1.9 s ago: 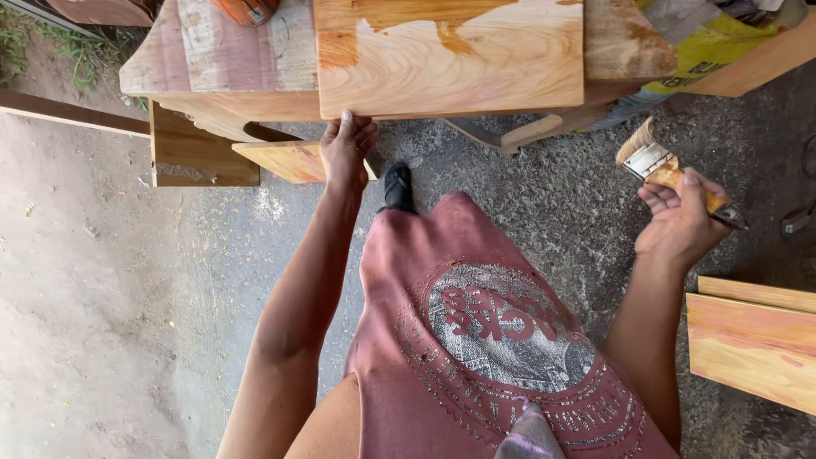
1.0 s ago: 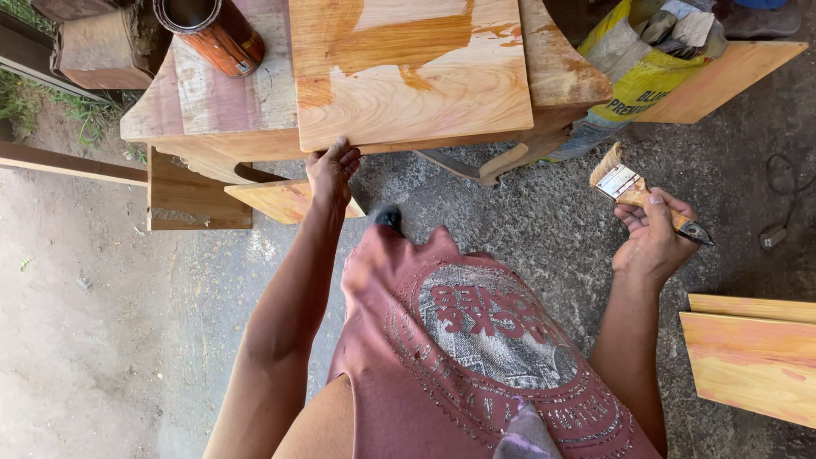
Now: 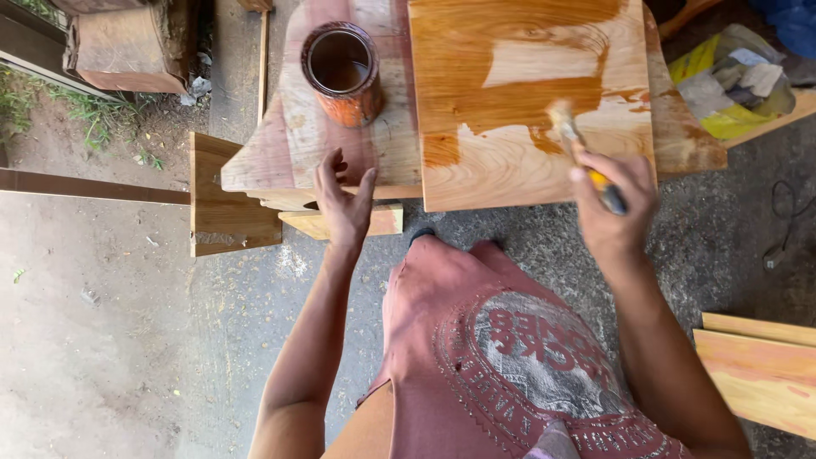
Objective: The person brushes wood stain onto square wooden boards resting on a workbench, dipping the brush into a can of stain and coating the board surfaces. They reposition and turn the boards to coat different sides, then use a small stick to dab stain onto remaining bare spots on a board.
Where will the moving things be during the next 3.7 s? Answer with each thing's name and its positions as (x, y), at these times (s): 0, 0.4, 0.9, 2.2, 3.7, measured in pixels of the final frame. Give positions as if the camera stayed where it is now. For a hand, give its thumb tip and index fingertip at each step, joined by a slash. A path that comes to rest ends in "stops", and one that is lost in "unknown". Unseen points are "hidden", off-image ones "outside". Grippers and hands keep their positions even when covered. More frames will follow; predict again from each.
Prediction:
paintbrush with yellow and black handle: (583, 156) (339, 55) (318, 83) stops
folded gray sandpaper: hidden hidden hidden outside (522, 226)
left hand: (371, 175)/(339, 152) (373, 173)/(371, 166) (358, 184)/(356, 178) (550, 218)/(518, 193) (512, 230)/(506, 224)
right hand: (577, 174)/(585, 158) (344, 82)/(342, 76) (533, 79)/(540, 52) (735, 25)/(740, 14) (539, 224)/(513, 217)

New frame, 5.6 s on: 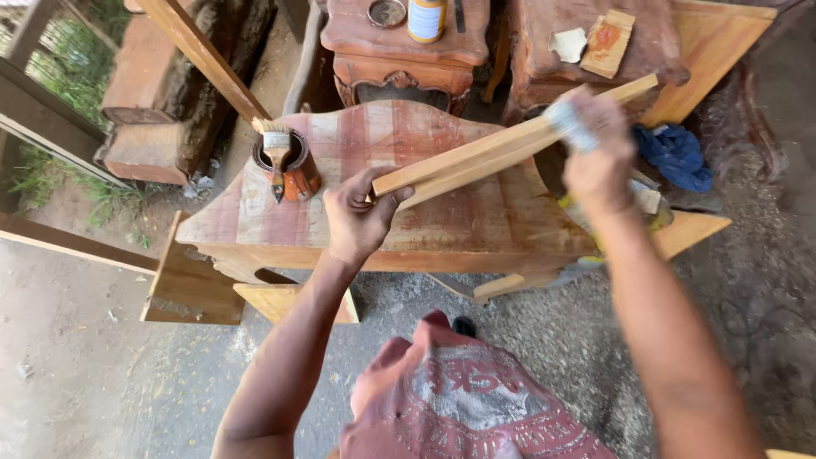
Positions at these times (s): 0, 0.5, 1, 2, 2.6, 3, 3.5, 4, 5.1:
square wooden board: (497, 153) (486, 152) (500, 147) (517, 127) (503, 117) (504, 111) (497, 117) (478, 132) (511, 119)
folded gray sandpaper: (571, 125) (511, 143) (583, 104) (431, 130) (417, 143) (414, 125) (392, 111) (529, 81) (401, 123)
left hand: (406, 187)/(396, 173) (405, 188)/(396, 172) (405, 185)/(396, 168) (411, 149)/(405, 135) (396, 123)/(402, 121) (370, 104)/(382, 110) (387, 127)/(386, 108) (403, 145)/(386, 134) (409, 158)/(404, 143)
right hand: (558, 131)/(554, 105) (534, 142)/(538, 113) (569, 117)/(572, 102) (419, 160)/(426, 138) (425, 157)/(431, 139) (443, 112)/(449, 119) (409, 124)/(416, 105) (524, 97)/(534, 62) (418, 147)/(406, 121)

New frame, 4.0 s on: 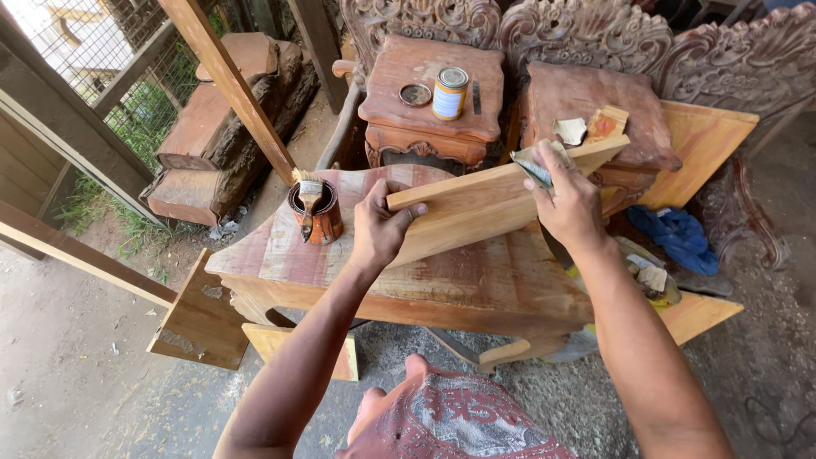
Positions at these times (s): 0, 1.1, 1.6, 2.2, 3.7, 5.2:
square wooden board: (491, 201) (520, 193) (523, 192) (484, 206) (511, 289) (441, 252)
folded gray sandpaper: (537, 163) (425, 186) (472, 170) (556, 149) (679, 282) hidden
left hand: (425, 206)/(411, 196) (428, 217)/(425, 204) (425, 218)/(418, 205) (415, 210)/(411, 196) (418, 359)/(440, 331) (375, 402)/(349, 380)
right hand: (533, 176)/(541, 148) (438, 207)/(429, 185) (466, 194)/(460, 173) (564, 156)/(569, 137) (655, 286)/(673, 266) (518, 181)/(529, 169)

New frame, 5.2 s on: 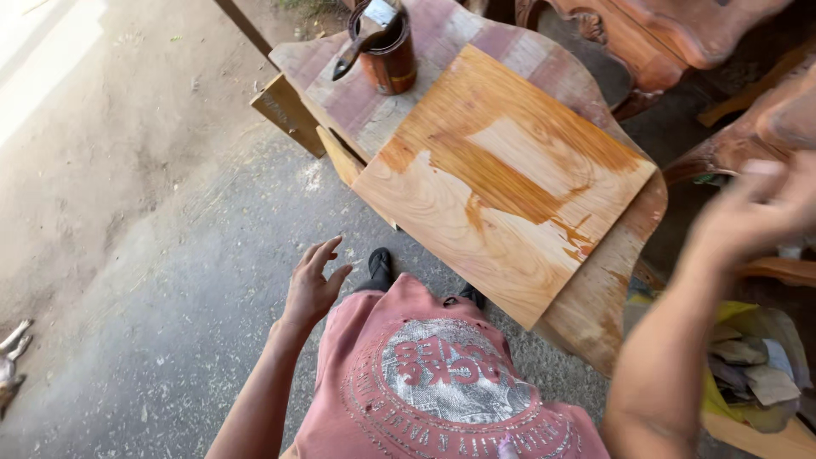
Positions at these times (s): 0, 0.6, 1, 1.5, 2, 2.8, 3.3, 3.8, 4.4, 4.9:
paintbrush with yellow and black handle: (366, 32) (364, 27) outside (395, 19) (477, 172) (435, 172) (477, 177) (487, 136) (612, 177) (627, 142)
left hand: (348, 266)/(339, 234) (327, 217)/(322, 188) (306, 163)/(305, 139) (336, 150)/(340, 124) (356, 113)/(358, 90) (421, 130)/(393, 65) (421, 129)/(391, 65) (419, 126)/(386, 64) (417, 131)/(385, 66) (377, 128)/(335, 74)
right hand: (687, 152)/(724, 143) (390, 77)/(375, 42) (430, 17)/(431, 9) (433, 43)/(436, 42) (524, 198)/(532, 204) (464, 207)/(469, 208) (511, 207)/(516, 206) (517, 157)/(518, 164) (620, 174)/(607, 176) (627, 137)/(632, 149)

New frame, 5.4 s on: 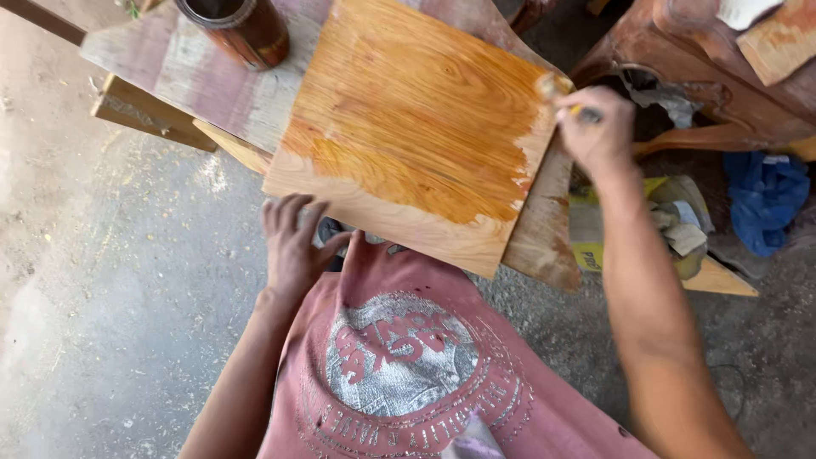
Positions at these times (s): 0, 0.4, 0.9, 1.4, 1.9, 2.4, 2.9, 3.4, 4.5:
paintbrush with yellow and black handle: (571, 103) (578, 86) (546, 169) (578, 78) (382, 7) outside outside (407, 155) (415, 105)
left hand: (343, 238)/(321, 204) (379, 243)/(368, 209) (385, 243)/(368, 207) (380, 244)/(370, 208) (290, 248)/(276, 224) (193, 218)/(190, 201) (201, 191)/(200, 176) (234, 163)/(232, 141) (260, 86)/(196, 19)
right hand: (558, 112)/(555, 113) (576, 103)/(572, 99) (540, 184)/(535, 187) (558, 88)/(563, 88) (360, 11)/(365, 13) outside outside (388, 143)/(389, 145) (423, 109)/(420, 112)

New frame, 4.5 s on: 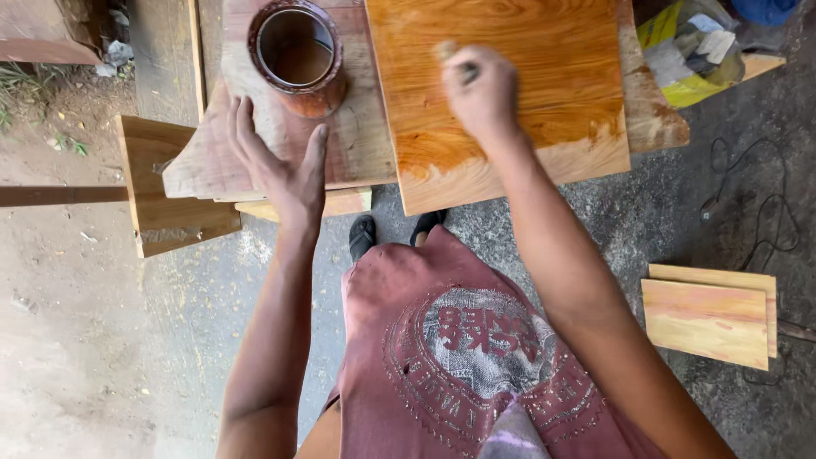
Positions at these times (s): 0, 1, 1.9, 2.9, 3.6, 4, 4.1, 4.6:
paintbrush with yellow and black handle: (456, 64) (529, 172) (440, 156) (601, 171) (437, 145) (444, 201) (435, 223) (445, 223)
open orange can of wood stain: (298, 57) (295, 47) (390, 161) (343, 109) stops
left hand: (323, 131)/(243, 100) (341, 82)/(256, 34) (409, 192)/(353, 130) (376, 150)/(297, 85) stops
right hand: (467, 63)/(465, 68) (529, 170)/(531, 168) (434, 155)/(442, 145) (572, 169)/(576, 170) (434, 164)/(433, 157) (438, 221)/(435, 215) (437, 227)/(435, 220) (466, 224)/(470, 219)

